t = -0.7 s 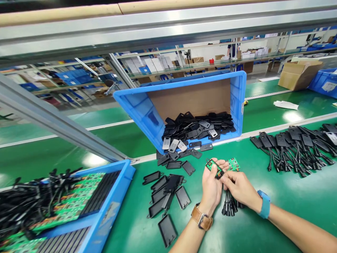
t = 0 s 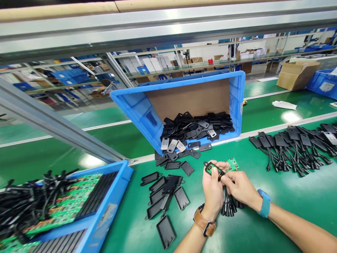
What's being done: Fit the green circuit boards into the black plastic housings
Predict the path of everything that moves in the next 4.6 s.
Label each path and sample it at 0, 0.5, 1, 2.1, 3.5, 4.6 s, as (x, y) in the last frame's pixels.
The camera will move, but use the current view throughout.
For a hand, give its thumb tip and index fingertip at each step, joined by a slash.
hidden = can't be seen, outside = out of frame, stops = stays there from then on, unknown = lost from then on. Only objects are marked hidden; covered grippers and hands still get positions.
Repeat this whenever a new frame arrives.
green circuit board with cable: (213, 169) (217, 167) (218, 165) (229, 151) (222, 156) hidden
black plastic housing base: (213, 169) (218, 168) (217, 166) (231, 152) (221, 159) (219, 168)
black plastic housing cover: (205, 147) (205, 147) (205, 147) (208, 148) (218, 163) (219, 166)
left hand: (216, 167)/(216, 164) (220, 166)/(221, 163) (218, 164)/(221, 160) (207, 150)/(207, 147) (219, 162)/(218, 164) (219, 164)/(217, 162)
right hand: (222, 177)/(228, 189) (222, 173)/(224, 178) (224, 171)/(226, 176) (233, 155)/(234, 162) (227, 164)/(225, 166) (225, 168)/(223, 172)

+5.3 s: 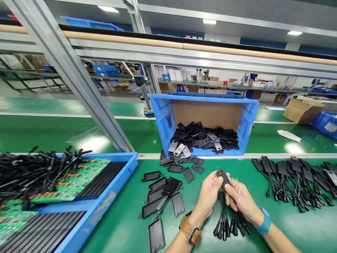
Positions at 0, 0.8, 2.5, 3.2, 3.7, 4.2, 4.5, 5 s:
black plastic housing base: (224, 180) (252, 163) stops
black plastic housing cover: (224, 179) (252, 163) stops
left hand: (225, 177)/(226, 174) (208, 169)/(208, 168) (221, 186)/(222, 174) (225, 194)/(226, 175) (223, 181)/(222, 184) (217, 173)/(217, 174) (223, 176)/(223, 179) (227, 181)/(225, 183)
right hand: (225, 184)/(225, 193) (253, 168)/(254, 169) (254, 184)/(255, 174) (234, 177)/(231, 177) (231, 177)/(231, 174) (237, 173)/(234, 184) (236, 173)/(231, 184) (235, 173)/(234, 188)

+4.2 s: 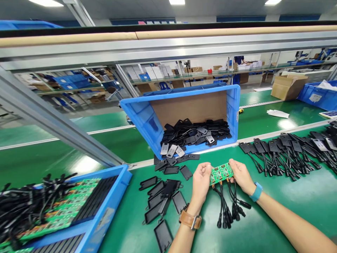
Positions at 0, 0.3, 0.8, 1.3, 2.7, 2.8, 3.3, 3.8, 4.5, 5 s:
panel of green circuit boards with cables: (221, 173) (221, 174) (222, 176) (222, 175) (226, 180) (227, 183) (230, 179) (229, 181) (233, 184) (233, 184)
left hand: (211, 165)/(211, 166) (217, 167)/(218, 170) (221, 171)/(221, 172) (222, 170)/(219, 172) (220, 174)/(225, 185) (219, 173)/(224, 186) (231, 175)/(237, 174) (228, 173)/(229, 164) stops
right hand: (230, 161)/(229, 171) (229, 161)/(227, 172) (229, 161)/(230, 174) (229, 161)/(229, 167) (221, 174)/(230, 186) (222, 171)/(230, 184) (232, 164)/(229, 173) (229, 166)/(225, 165) (228, 167)/(227, 169) (228, 167)/(226, 170)

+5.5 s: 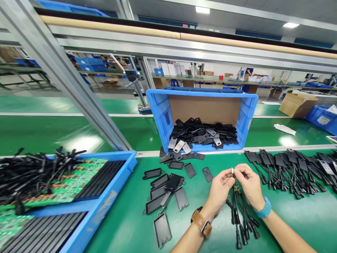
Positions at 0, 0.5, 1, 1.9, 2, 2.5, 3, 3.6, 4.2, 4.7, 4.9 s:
green circuit board with cable: (232, 173) (224, 170) (220, 168) (224, 167) (224, 166) (225, 166) (224, 167) (224, 166) (218, 175) stops
black plastic housing base: (190, 171) (190, 171) (190, 171) (190, 171) (190, 171) (190, 171) (188, 170) (206, 170) (218, 175) stops
left hand: (237, 179)/(236, 170) (226, 170)/(227, 168) (223, 169)/(224, 165) (212, 164)/(215, 165) (209, 166)/(204, 163) (211, 172)/(207, 164) (199, 171)/(198, 169) (212, 164)/(209, 165) (220, 168)/(221, 166) stops
right hand: (236, 171)/(235, 175) (239, 154)/(239, 158) (229, 161)/(230, 162) (227, 175)/(226, 176) (228, 173)/(227, 174) (228, 173)/(227, 173) (227, 174)/(226, 175) (227, 174)/(227, 174) (223, 181)/(220, 180) stops

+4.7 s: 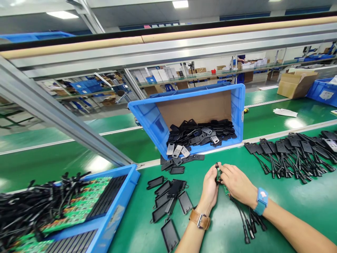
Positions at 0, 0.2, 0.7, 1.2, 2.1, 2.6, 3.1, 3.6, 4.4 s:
green circuit board with cable: (219, 174) (218, 173) (216, 169) (213, 171) (210, 171) (210, 172) (213, 170) (214, 170) (220, 164)
black plastic housing base: (217, 174) (217, 173) (215, 169) (212, 171) (210, 172) (210, 172) (213, 171) (214, 170) (220, 164)
left hand: (218, 167)/(221, 163) (218, 167)/(221, 163) (221, 169)/(219, 162) (216, 168)/(214, 163) (212, 167)/(210, 163) (212, 169)/(210, 164) (215, 169)/(212, 163) (215, 168)/(215, 163) (207, 170)/(205, 161)
right hand: (223, 181)/(220, 179) (223, 181)/(220, 179) (224, 181)/(217, 177) (219, 182)/(218, 182) (218, 179)/(221, 188) (217, 179)/(224, 188) (217, 179)/(221, 185) (218, 178)/(222, 183) (223, 169)/(228, 176)

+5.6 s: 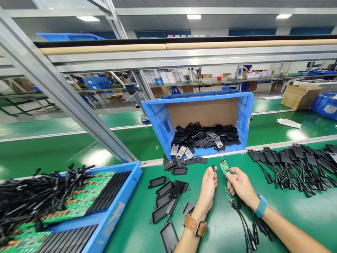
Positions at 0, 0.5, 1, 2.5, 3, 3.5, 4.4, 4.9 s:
black plastic housing base: (225, 168) (224, 169) (223, 172) hidden hidden (219, 175) stops
black plastic housing cover: (213, 170) (219, 172) (221, 172) hidden hidden (218, 174) stops
left hand: (213, 166)/(218, 171) (220, 169)/(218, 170) (221, 170)/(216, 171) unknown
right hand: (226, 173)/(227, 175) (225, 177)/(225, 176) (225, 181)/(223, 176) unknown

